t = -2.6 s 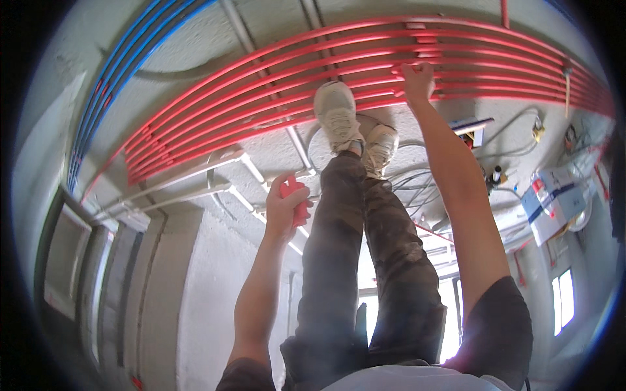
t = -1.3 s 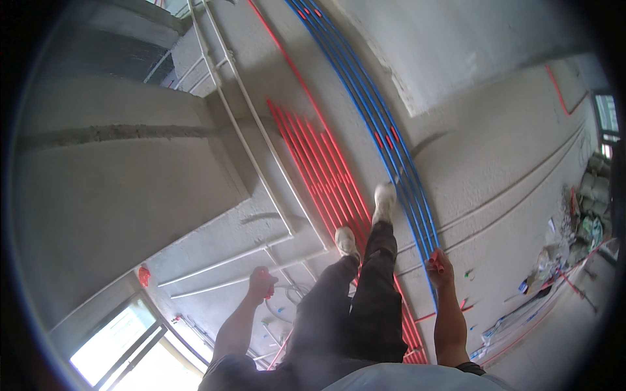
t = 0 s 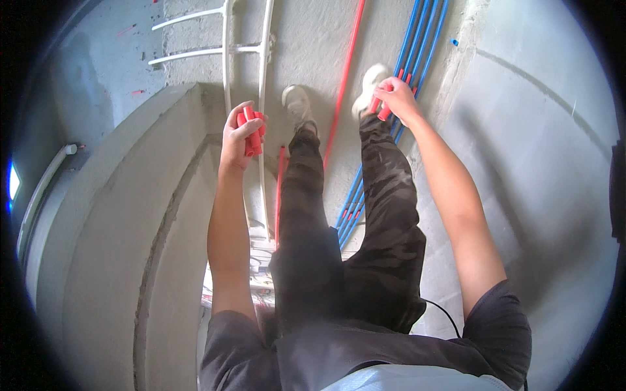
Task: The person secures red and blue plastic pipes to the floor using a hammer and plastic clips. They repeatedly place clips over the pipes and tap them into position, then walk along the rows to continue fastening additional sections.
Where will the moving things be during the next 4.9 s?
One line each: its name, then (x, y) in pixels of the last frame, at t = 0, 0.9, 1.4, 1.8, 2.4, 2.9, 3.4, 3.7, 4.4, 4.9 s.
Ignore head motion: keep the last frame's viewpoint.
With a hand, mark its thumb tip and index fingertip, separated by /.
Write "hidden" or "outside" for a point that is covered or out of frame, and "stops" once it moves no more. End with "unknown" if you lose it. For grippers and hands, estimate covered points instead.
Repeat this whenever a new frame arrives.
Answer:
bunch of short red plastic pipe pieces: (251, 130) (313, 33) (313, 33) (313, 36) (315, 40) (324, 27) (325, 32) (331, 32) (320, 30) (308, 15)
bunch of short red plastic pipe pieces: (381, 101) (349, 41) (340, 43) (340, 42) (339, 43) (338, 39) (342, 44) (343, 46) (342, 46) (385, 32)
left hand: (259, 120)/(253, 103) (327, 36)/(311, 27) (319, 38)/(310, 24) (314, 41)/(310, 29) (318, 45)/(312, 33) (325, 31)/(322, 19) (329, 37)/(321, 24) (335, 37)/(328, 25) (325, 34)/(318, 24) (315, 2)/(313, 0)
right hand: (375, 90)/(380, 91) (349, 42)/(356, 39) (332, 51)/(343, 47) (331, 47)/(338, 47) (338, 36)/(342, 43) (334, 35)/(347, 39) (334, 41)/(344, 45) (337, 42)/(345, 47) (335, 42)/(345, 44) (376, 23)/(368, 23)

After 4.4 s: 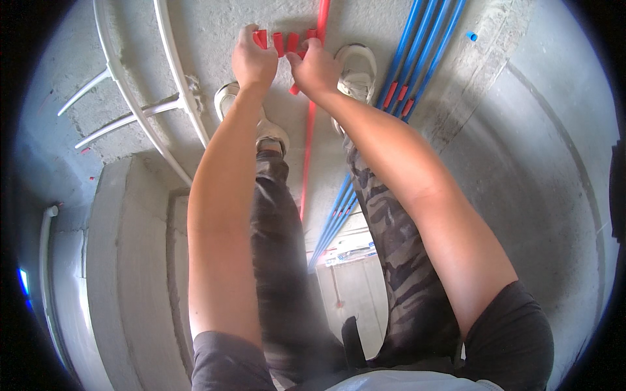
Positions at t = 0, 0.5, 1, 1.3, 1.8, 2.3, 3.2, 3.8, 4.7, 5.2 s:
bunch of short red plastic pipe pieces: (260, 40) (197, 106) hidden hidden hidden hidden hidden hidden hidden hidden
bunch of short red plastic pipe pieces: (299, 65) (391, 103) hidden hidden hidden hidden hidden hidden hidden hidden
left hand: (269, 45)/(256, 29) (206, 69)/(210, 43) unknown
right hand: (288, 56)/(305, 53) (363, 73)/(343, 58) unknown

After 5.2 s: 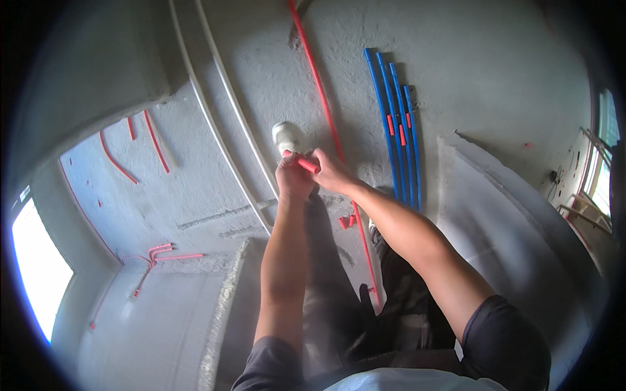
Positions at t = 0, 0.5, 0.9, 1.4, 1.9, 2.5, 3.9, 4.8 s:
bunch of short red plastic pipe pieces: (303, 163) (288, 145) (315, 168) (308, 159) (303, 153) (301, 154) (301, 154) hidden
left hand: (290, 155)/(298, 153) (282, 137)/(289, 138) (306, 158)/(310, 158) (308, 151)/(305, 154) (308, 153)/(301, 153) (300, 161)/(295, 159) (414, 335)/(416, 335) (422, 341)/(423, 340)
right hand: (310, 173)/(311, 159) (297, 154)/(300, 155) (319, 175)/(318, 176) (329, 150)/(336, 151) (322, 156)/(331, 156) (325, 151)/(326, 145) (326, 307)/(328, 302) (321, 350)/(318, 348)

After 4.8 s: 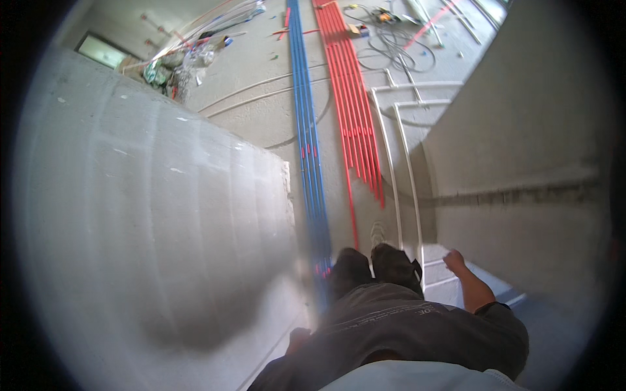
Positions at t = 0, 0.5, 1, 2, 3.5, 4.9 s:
long crumpled white plastic pipe bag: hidden (221, 16) (221, 16) (221, 16) (250, 16) (250, 24)
left hand: (306, 325)/(307, 330) (284, 215)/(281, 222) (241, 100)/(242, 102) (242, 5)/(242, 7) (255, 7)/(255, 8) (249, 8)/(248, 10)
right hand: (442, 259)/(445, 259) (400, 161)/(401, 163) (350, 102)/(350, 103) outside outside outside

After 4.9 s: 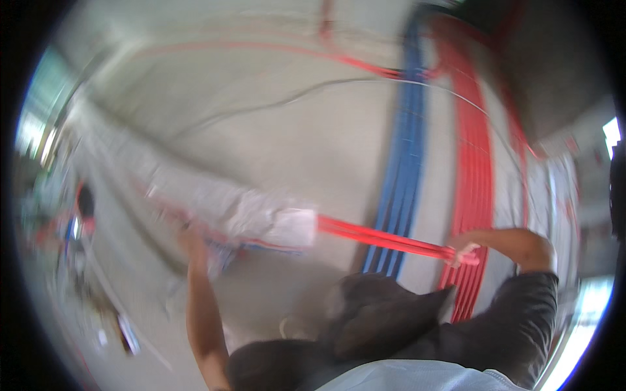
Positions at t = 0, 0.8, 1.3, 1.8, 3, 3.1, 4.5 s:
long crumpled white plastic pipe bag: (210, 200) (167, 182) (135, 192) (102, 216) (139, 283) (138, 286) (152, 282)
long white printed plastic bag of pipes: (220, 256) (220, 256) (220, 256) (220, 256) (220, 256) (220, 256) (160, 259)
pair of long red plastic pipes: (381, 239) (474, 219) (411, 218) (368, 212) (247, 220) stops
left hand: (194, 217)/(193, 222) (246, 186)/(242, 183) (212, 207)/(208, 203) (127, 241)/(120, 244) (193, 296)/(186, 293) (193, 302)/(186, 299) (201, 278)/(200, 269)
right hand: (435, 270)/(424, 266) (466, 211)/(467, 211) (485, 213)/(484, 206) (461, 224)/(460, 217) (243, 269)/(245, 265) (244, 271)/(247, 267) (224, 266)/(214, 241)

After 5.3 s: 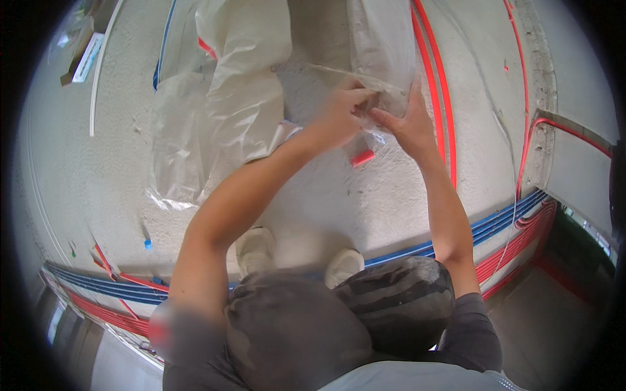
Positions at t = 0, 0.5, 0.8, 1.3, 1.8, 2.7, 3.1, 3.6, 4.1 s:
long white printed plastic bag of pipes: (381, 49) (390, 35) (355, 10) (323, 5) (336, 5) (328, 32) (327, 28) (326, 32) (323, 52)
left hand: (360, 109)/(374, 87) (347, 74)/(352, 75) (314, 70)/(321, 72) (288, 83)/(295, 80) (316, 125)/(325, 100) (293, 140)/(304, 97) (280, 131)/(291, 104) (284, 119)/(288, 112) (281, 137)/(285, 113)
right hand: (377, 113)/(413, 73) (374, 104)/(411, 74) (354, 107)/(367, 74) (302, 91)/(317, 60) (320, 126)/(332, 91) (310, 137)/(313, 103) (303, 125)/(298, 100) (308, 130)/(299, 114) (309, 132)/(301, 121)

